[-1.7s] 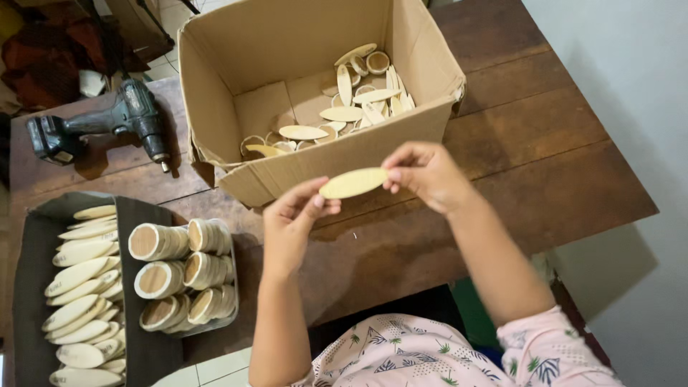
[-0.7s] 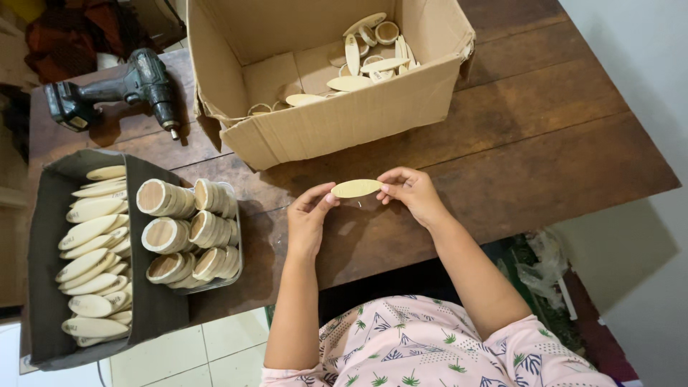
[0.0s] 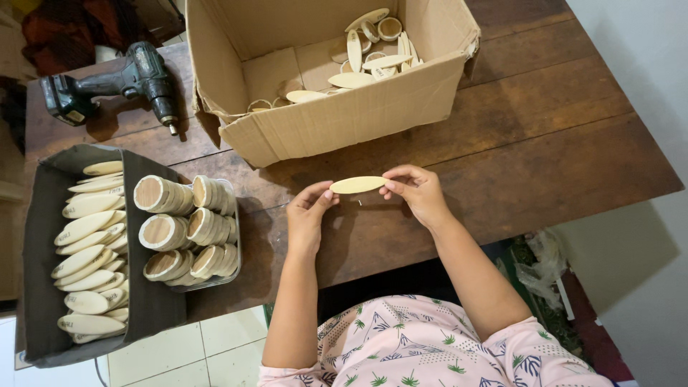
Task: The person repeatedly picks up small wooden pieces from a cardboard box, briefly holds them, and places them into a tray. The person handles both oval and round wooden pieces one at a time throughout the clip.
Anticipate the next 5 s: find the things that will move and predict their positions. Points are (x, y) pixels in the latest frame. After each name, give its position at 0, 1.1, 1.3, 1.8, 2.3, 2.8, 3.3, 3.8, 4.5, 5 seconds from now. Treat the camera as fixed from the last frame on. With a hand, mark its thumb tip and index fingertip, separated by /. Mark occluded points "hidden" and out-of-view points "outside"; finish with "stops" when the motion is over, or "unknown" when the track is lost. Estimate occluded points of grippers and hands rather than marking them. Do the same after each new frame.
oval wooden piece: (358, 185) (366, 186) (369, 187) (205, 234) (80, 209) (97, 201) stops
round wooden disc with pale rim: (389, 29) (389, 29) (389, 29) (389, 29) (389, 29) (389, 29) (389, 29) (385, 28) (379, 27) (356, 7)
left hand: (331, 192)/(329, 181) (333, 192)/(336, 191) (333, 195)/(336, 193) (146, 255)/(147, 258) (11, 226)/(32, 238) (17, 211)/(27, 210) (270, 102)/(270, 91) (360, 17)/(360, 18) (374, 18)/(361, 19) outside
right hand: (385, 184)/(385, 174) (394, 173)/(392, 175) (404, 166)/(394, 174) (397, 175)/(388, 182) (389, 175)/(383, 184) (387, 179)/(379, 188) (416, 140)/(405, 148) (380, 17)/(383, 22) (386, 14)/(390, 20) outside

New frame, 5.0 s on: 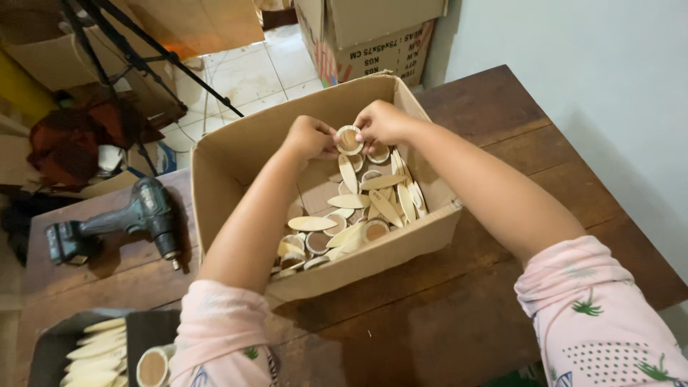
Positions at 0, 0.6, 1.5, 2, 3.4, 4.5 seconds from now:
round wooden disc with pale rim: (348, 140) (357, 235) (362, 316) (365, 316) (367, 324) (369, 317)
left hand: (340, 139)/(338, 139) (339, 245)/(335, 234) (348, 321)/(350, 306) (353, 327)/(352, 307) (360, 334)/(352, 299) (358, 327)/(359, 313)
right hand: (356, 138)/(352, 132) (369, 236)/(365, 213) (379, 315)/(371, 300) (381, 315)/(376, 302) (372, 335)/(371, 331) (380, 313)/(382, 320)

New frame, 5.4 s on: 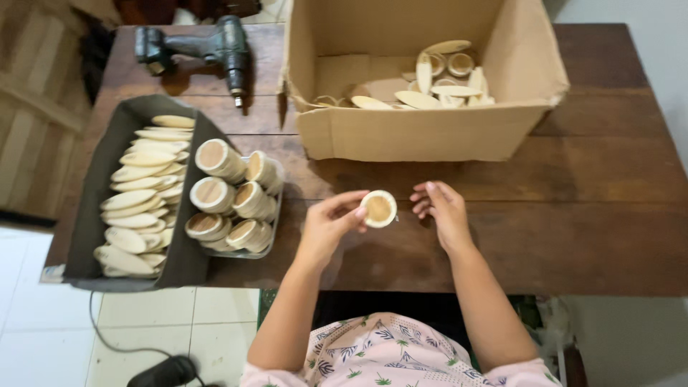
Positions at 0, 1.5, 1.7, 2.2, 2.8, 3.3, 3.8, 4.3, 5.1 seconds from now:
round wooden disc with pale rim: (377, 209) (206, 194) stops
oval wooden piece: (456, 91) (456, 91) (456, 91) (456, 91) (450, 91) (444, 90) (441, 82) (466, 32) (405, 199)
left hand: (365, 212)/(364, 193) (199, 199)/(180, 187) (188, 198)/(172, 186) (402, 137)/(404, 117) (417, 79)/(416, 72) (425, 89)/(423, 85) (428, 81)/(429, 81) (439, 24)/(443, 17) (376, 194)/(383, 187)
right hand: (429, 184)/(416, 187) (423, 190)/(413, 192) (421, 191)/(412, 195) (448, 180)/(438, 185) (462, 57)/(463, 60) (456, 87)/(456, 93) (454, 77)/(458, 77) (490, 39)/(489, 24) (435, 204)/(431, 195)

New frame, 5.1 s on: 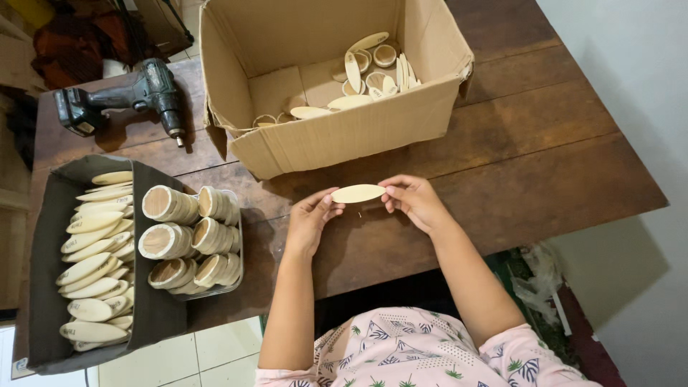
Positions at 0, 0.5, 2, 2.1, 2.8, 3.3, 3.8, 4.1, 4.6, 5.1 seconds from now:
oval wooden piece: (358, 193) (357, 195) (363, 197) (363, 198) (362, 198) (208, 253) (83, 249) (85, 243) stops
left hand: (330, 196)/(335, 188) (330, 198)/(333, 191) (332, 199)/(337, 199) (332, 200)/(338, 201) (329, 202)/(333, 200) (143, 272)/(148, 267) (19, 268)/(39, 273) (25, 263)/(35, 260) (166, 187)/(172, 187) (329, 78)/(328, 85)
right hand: (387, 191)/(381, 184) (384, 194)/(381, 188) (390, 186)/(391, 189) (390, 185)/(392, 189) (396, 179)/(389, 187) (391, 184)/(383, 191) (395, 181)/(388, 188) (398, 180)/(391, 187) (389, 191)/(382, 199) (398, 90)/(393, 97)

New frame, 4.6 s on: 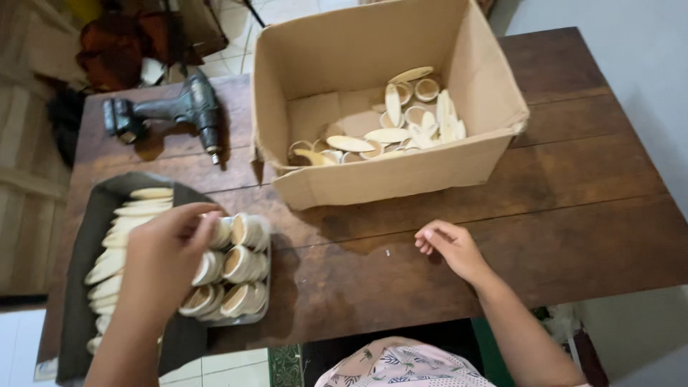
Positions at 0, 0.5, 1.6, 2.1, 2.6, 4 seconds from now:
round wooden disc with thin rim: (416, 116) (416, 116) (409, 103) (396, 86) (408, 154) (395, 247)
left hand: (214, 220)/(219, 218) (385, 121)/(380, 126) (406, 97)/(405, 92) (389, 79)/(386, 79) (390, 145)/(389, 137) (383, 255)/(382, 233)
right hand: (426, 232)/(417, 239) (459, 147)/(452, 151) (423, 97)/(430, 105) (414, 77)/(407, 66) (423, 143)/(415, 130) (412, 248)/(406, 231)

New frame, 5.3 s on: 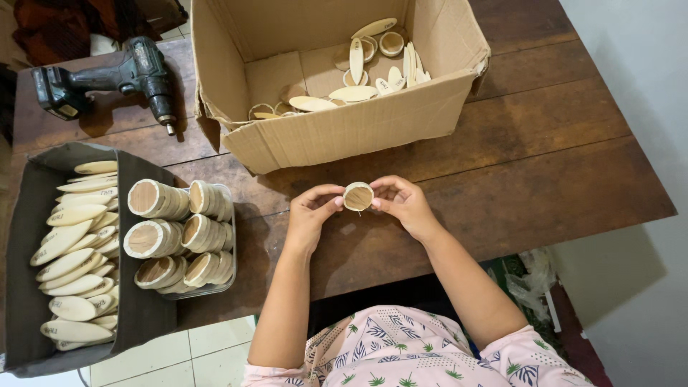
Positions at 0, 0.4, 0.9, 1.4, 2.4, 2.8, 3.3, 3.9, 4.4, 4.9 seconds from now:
round wooden disc with thin rim: (358, 197) (359, 196) (361, 194) (362, 196) (274, 229) (120, 260) (119, 195) (134, 193) stops
left hand: (344, 201)/(341, 188) (343, 197)/(344, 187) (349, 202)/(346, 188) (347, 199)/(347, 192) (257, 249)/(248, 241) (105, 271)/(92, 274) (110, 211)/(105, 213) (124, 212)/(126, 210) (252, 191)/(237, 183) (351, 41)/(341, 29)
right hand: (371, 203)/(372, 184) (374, 200)/(371, 185) (375, 200)/(372, 183) (376, 197)/(373, 192) (383, 189)/(374, 191) (386, 188)/(376, 190) (386, 187)/(376, 186) (378, 192)/(370, 192) (372, 196)/(366, 193) (387, 96)/(378, 96)

